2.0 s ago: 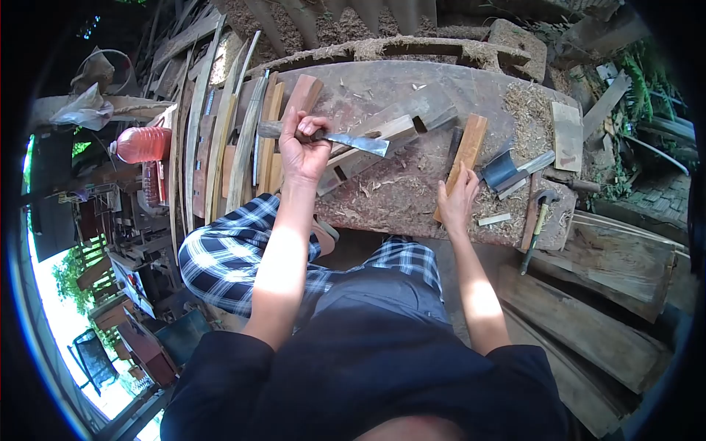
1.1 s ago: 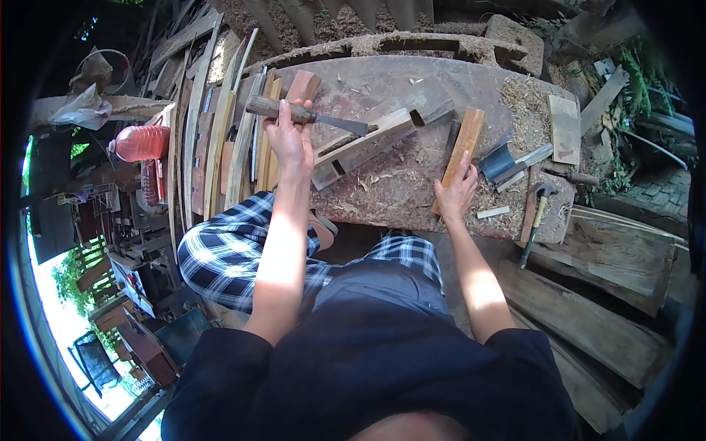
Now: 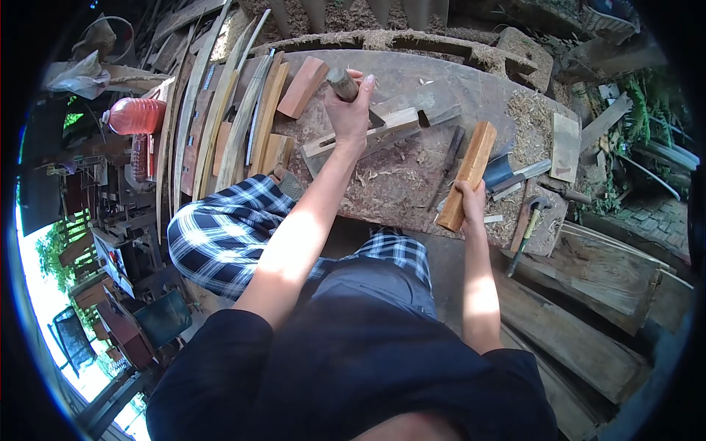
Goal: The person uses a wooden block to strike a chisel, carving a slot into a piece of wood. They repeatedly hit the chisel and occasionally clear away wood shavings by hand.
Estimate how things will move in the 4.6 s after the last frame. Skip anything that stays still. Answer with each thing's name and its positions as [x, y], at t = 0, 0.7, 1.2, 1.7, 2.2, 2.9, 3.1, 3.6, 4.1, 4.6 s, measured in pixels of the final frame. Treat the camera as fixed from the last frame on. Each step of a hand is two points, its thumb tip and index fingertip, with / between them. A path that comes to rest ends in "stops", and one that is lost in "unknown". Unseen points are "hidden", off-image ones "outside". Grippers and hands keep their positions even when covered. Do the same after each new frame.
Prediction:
wooden-handled chisel: [351, 94] [353, 98] [352, 102] [360, 99] [366, 103] [366, 103] [364, 103] [326, 119] [345, 107] [355, 106]
long orange-brown wooden block: [469, 174] [469, 175] [462, 174] [454, 102] [385, 65] [423, 127] [424, 150] stops
left hand: [372, 77]/[362, 76] [377, 81]/[373, 89] [373, 85]/[367, 92] [384, 86]/[377, 95] [383, 86]/[384, 88] [391, 99]/[383, 112] [394, 104]/[383, 109] [319, 96]/[318, 104] [372, 94]/[365, 102] [382, 96]/[373, 105]
right hand: [459, 183]/[468, 176] [460, 184]/[468, 177] [454, 186]/[464, 175] [442, 122]/[469, 82] [385, 110]/[396, 33] [417, 144]/[438, 106] [418, 170]/[440, 137] [417, 169]/[439, 136] stops

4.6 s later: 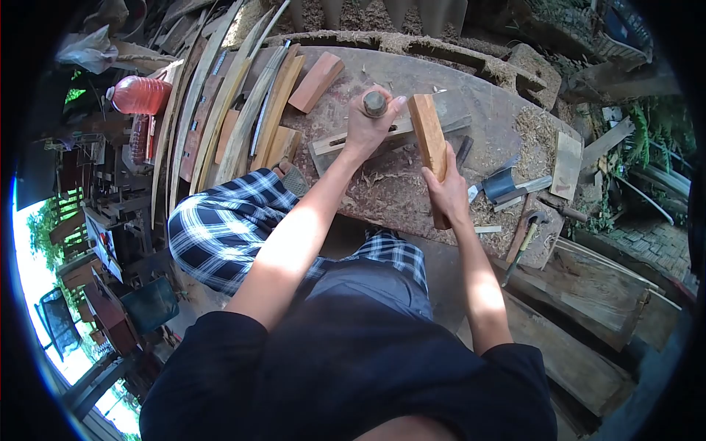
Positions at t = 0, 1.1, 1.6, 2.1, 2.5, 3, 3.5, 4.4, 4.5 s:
wooden-handled chisel: [375, 107] [402, 113] [357, 120] [377, 105] [376, 96] [360, 96] [377, 98] [374, 99] [371, 95]
long orange-brown wooden block: [432, 154] [449, 120] [426, 159] stops
pale slotted wood piece: [370, 136] [370, 136] [375, 141] [372, 133] [374, 119] [371, 128] [369, 128] [368, 127] [359, 136]
left hand: [403, 100]/[393, 108] [423, 113]/[413, 115] [381, 106]/[372, 113] [407, 98]/[395, 106] [406, 93]/[393, 100] [388, 89]/[378, 97] [409, 97]/[396, 103] [406, 96]/[393, 102] [401, 92]/[388, 100]
right hand: [426, 171]/[451, 143] [436, 138]/[470, 96] [421, 178]/[445, 144] [415, 181]/[442, 152] stops

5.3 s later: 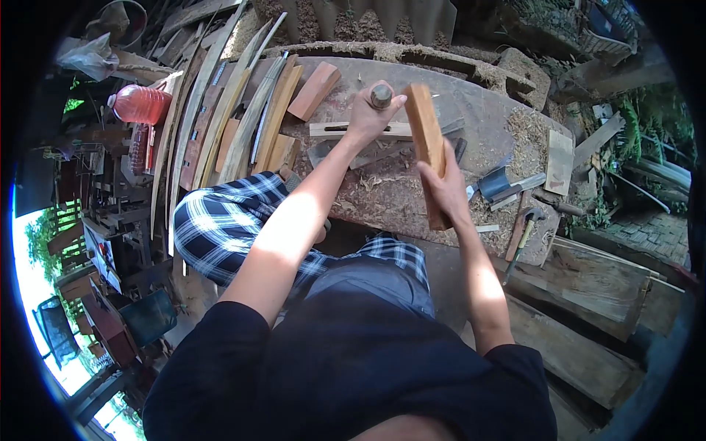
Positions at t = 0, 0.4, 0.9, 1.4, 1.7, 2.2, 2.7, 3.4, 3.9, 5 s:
wooden-handled chisel: [381, 99] [369, 102] [355, 106] [368, 100] [365, 103] [361, 105] [375, 110] [361, 102] [358, 104] [381, 102]
long orange-brown wooden block: [429, 151] [400, 115] [419, 162] [419, 164] [417, 166] [421, 157] [424, 154] [418, 127] [417, 105] [404, 84]
left hand: [404, 98]/[392, 102] [400, 104]/[397, 102] [379, 97]/[370, 105] [394, 100]/[380, 104] [394, 99]/[380, 105] [392, 101]/[379, 106] [399, 109]/[386, 111] [386, 94]/[375, 98] [385, 99]/[373, 102] [407, 108]/[403, 94]
right hand: [420, 165]/[444, 137] [402, 145]/[416, 90] [415, 182]/[436, 152] [413, 185]/[435, 155] [413, 190]/[435, 158] [416, 178]/[436, 145] [416, 170]/[440, 139] [408, 152]/[437, 111] [405, 135]/[438, 83] [401, 123]/[413, 62]

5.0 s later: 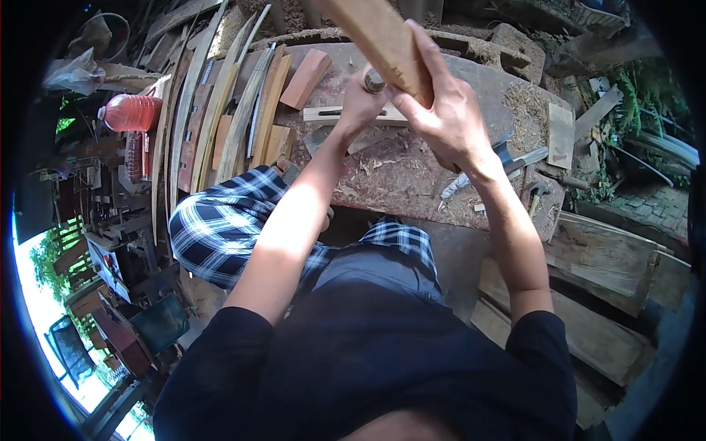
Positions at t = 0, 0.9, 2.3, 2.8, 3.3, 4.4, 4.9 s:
wooden-handled chisel: [374, 83] [330, 87] [342, 76] [359, 74] [363, 76] hidden [345, 81]
long orange-brown wooden block: [397, 61] [418, 130] [420, 132] [420, 132] [420, 133] [385, 64] [416, 106]
pale slotted wood piece: [362, 115] [360, 114] [355, 114] [362, 110] [362, 107] [339, 119] [359, 112]
left hand: [402, 86]/[396, 73] [337, 67]/[325, 71] [370, 64]/[358, 72] [385, 66]/[374, 72] [387, 67]/[375, 72] [402, 78]/[398, 63] [370, 72]/[357, 75]
right hand: [397, 100]/[404, 38] [416, 153]/[434, 117] [416, 155]/[434, 119] [417, 154]/[435, 120] [415, 154]/[435, 121] [393, 104]/[391, 43] [411, 123]/[431, 85]

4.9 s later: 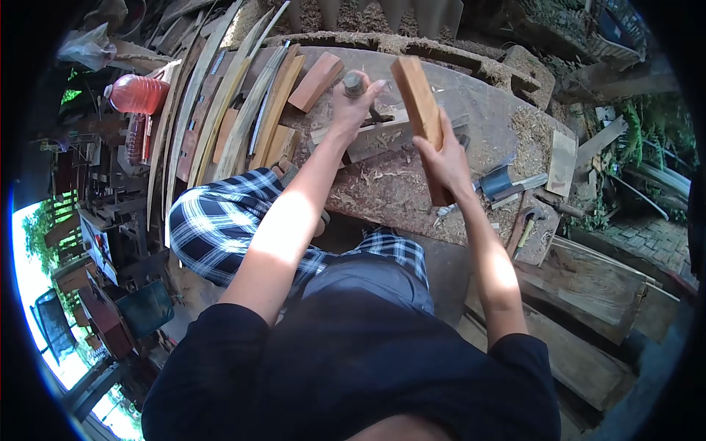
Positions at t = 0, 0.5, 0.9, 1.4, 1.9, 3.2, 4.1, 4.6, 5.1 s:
wooden-handled chisel: [357, 90] [350, 103] [367, 92] [383, 91] [358, 88] [369, 111] [353, 108] [345, 107] [352, 105]
long orange-brown wooden block: [425, 123] [416, 149] [411, 155] [412, 156] [413, 158] [415, 157] [384, 112] [417, 143] [415, 161]
left hand: [384, 85]/[370, 86] [374, 88]/[364, 95] [388, 79]/[380, 89] [414, 90]/[402, 96] [390, 83]/[377, 91] [397, 113]/[383, 115] [390, 107]/[387, 87] [375, 110]/[361, 108] [381, 110]/[367, 105]
right hand: [418, 140]/[442, 105] [411, 170]/[436, 137] [404, 176]/[429, 145] [405, 181]/[429, 148] [406, 180]/[429, 148] [407, 173]/[431, 142] [392, 142]/[397, 76] [409, 158]/[436, 121] [410, 183]/[431, 149]

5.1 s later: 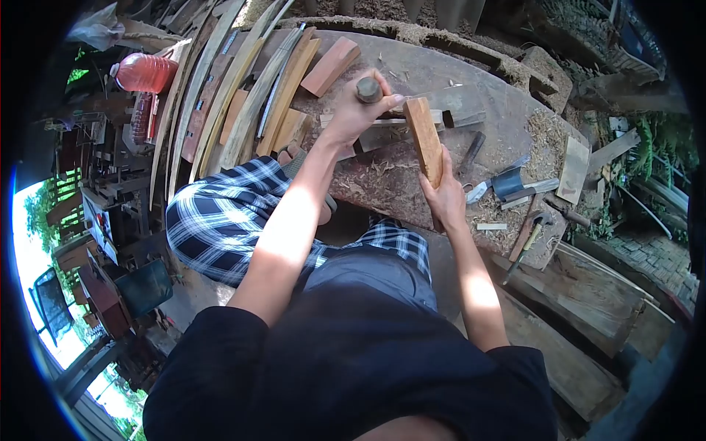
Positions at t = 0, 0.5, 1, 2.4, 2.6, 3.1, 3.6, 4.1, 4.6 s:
wooden-handled chisel: [370, 94] [377, 86] [379, 99] [359, 83] [364, 84] [368, 87] [360, 87] [381, 96] [371, 94]
long orange-brown wooden block: [429, 155] [430, 156] [411, 105] [429, 153] [428, 153] [427, 154] [428, 153] [450, 107] [438, 128]
pale slotted wood piece: [383, 118] [382, 119] [345, 121] [382, 117] [382, 117] [383, 115] [382, 108] [384, 114] [384, 114]
left hand: [400, 101]/[386, 95] [406, 94]/[392, 90] [406, 103]/[409, 93] [384, 84]/[371, 78] [393, 91]/[380, 84] [395, 95]/[383, 90] [390, 86]/[377, 85] [404, 101]/[394, 100] [401, 97]/[389, 96]
right hand: [422, 177]/[447, 144] [424, 176]/[448, 145] [417, 145]/[432, 81] [422, 177]/[447, 145] [422, 177]/[447, 146] [419, 176]/[447, 148] [421, 177]/[447, 147] [437, 127]/[466, 89] [425, 146]/[455, 111]

